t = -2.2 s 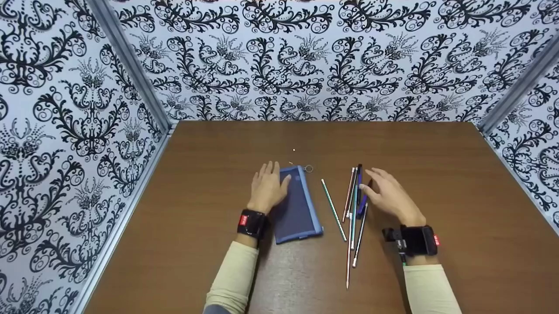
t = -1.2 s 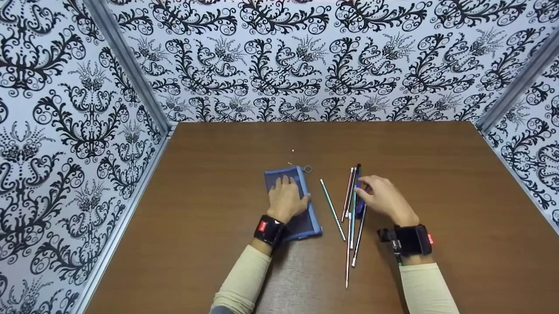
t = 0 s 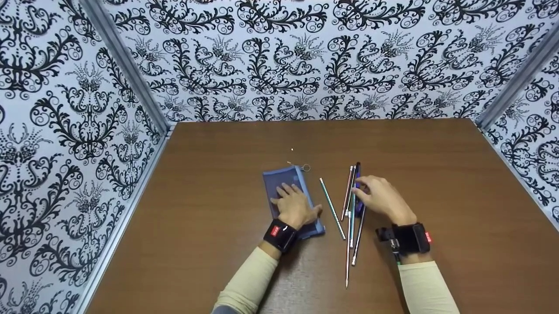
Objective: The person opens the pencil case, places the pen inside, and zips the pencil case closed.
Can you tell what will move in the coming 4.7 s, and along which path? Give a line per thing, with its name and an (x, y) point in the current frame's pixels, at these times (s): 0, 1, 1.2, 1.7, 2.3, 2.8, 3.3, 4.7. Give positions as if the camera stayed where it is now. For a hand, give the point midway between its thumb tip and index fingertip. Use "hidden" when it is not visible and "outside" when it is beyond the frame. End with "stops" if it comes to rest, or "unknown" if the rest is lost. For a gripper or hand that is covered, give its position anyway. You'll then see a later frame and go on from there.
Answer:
left hand: (309, 198) (304, 197) (303, 194) (306, 189) (307, 187) (306, 185) stops
right hand: (356, 188) (354, 189) (350, 190) (342, 190) (335, 199) (334, 208) stops

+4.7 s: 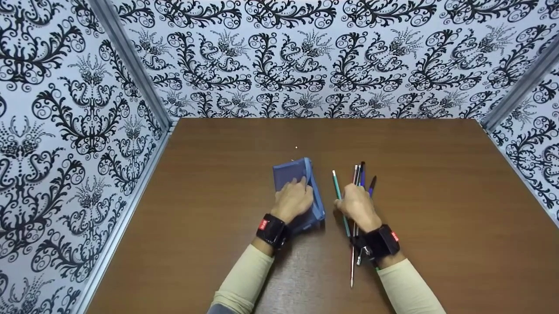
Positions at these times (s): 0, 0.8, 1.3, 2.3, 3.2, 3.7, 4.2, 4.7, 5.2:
blue mesh pencil case: (299, 195) (299, 195) (300, 195) (302, 196) (303, 197) (304, 198) (305, 198) (308, 199) (312, 200)
left hand: (308, 182) (309, 183) (309, 183) (311, 184) (313, 184) (314, 185) (315, 185) (319, 188) (322, 190)

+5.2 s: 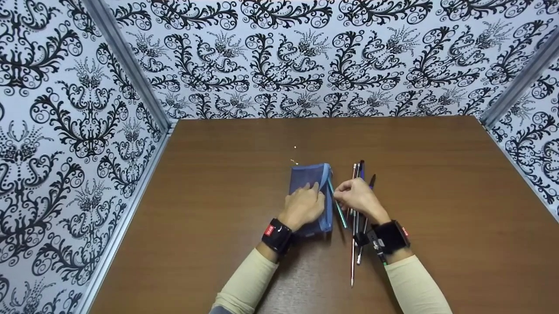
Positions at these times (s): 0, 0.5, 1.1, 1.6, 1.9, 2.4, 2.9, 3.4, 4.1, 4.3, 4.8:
blue mesh pencil case: (311, 200) (314, 201) (316, 204) stops
teal pencil: (336, 201) (336, 199) (337, 204) (335, 207) hidden hidden hidden hidden (312, 185) (304, 184) (303, 184)
left hand: (321, 189) (324, 191) (326, 191) (328, 192) (329, 192) (329, 191) (330, 193) (326, 203) (326, 199) stops

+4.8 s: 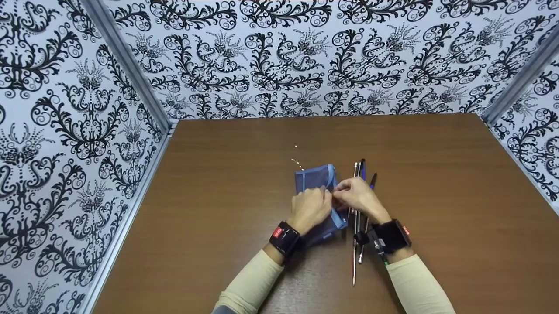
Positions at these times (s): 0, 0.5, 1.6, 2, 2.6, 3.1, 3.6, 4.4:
right hand: (335, 198) (344, 193) (357, 187) (364, 186) (372, 192) stops

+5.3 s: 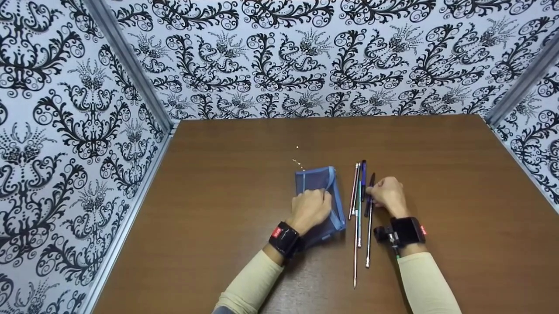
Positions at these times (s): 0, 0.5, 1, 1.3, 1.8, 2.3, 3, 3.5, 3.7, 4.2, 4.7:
blue and black pen: (369, 194) (371, 195) (375, 191) (376, 188) (374, 185) (371, 184) (366, 184) stops
right hand: (372, 195) (371, 194) (375, 189) (376, 185) (375, 183) (373, 181) (369, 182) stops

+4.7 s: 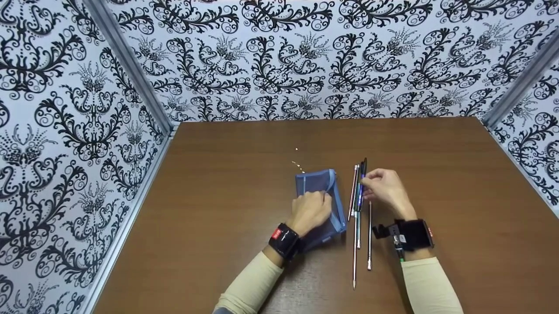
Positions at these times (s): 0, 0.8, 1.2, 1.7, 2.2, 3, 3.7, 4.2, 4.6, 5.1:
blue and black pen: (362, 185) (361, 184) (359, 182) (356, 182) (351, 184) (346, 188) (343, 190) (342, 191) stops
right hand: (365, 183) (364, 182) (363, 180) (360, 181) (355, 183) (350, 187) (347, 190) (344, 193) stops

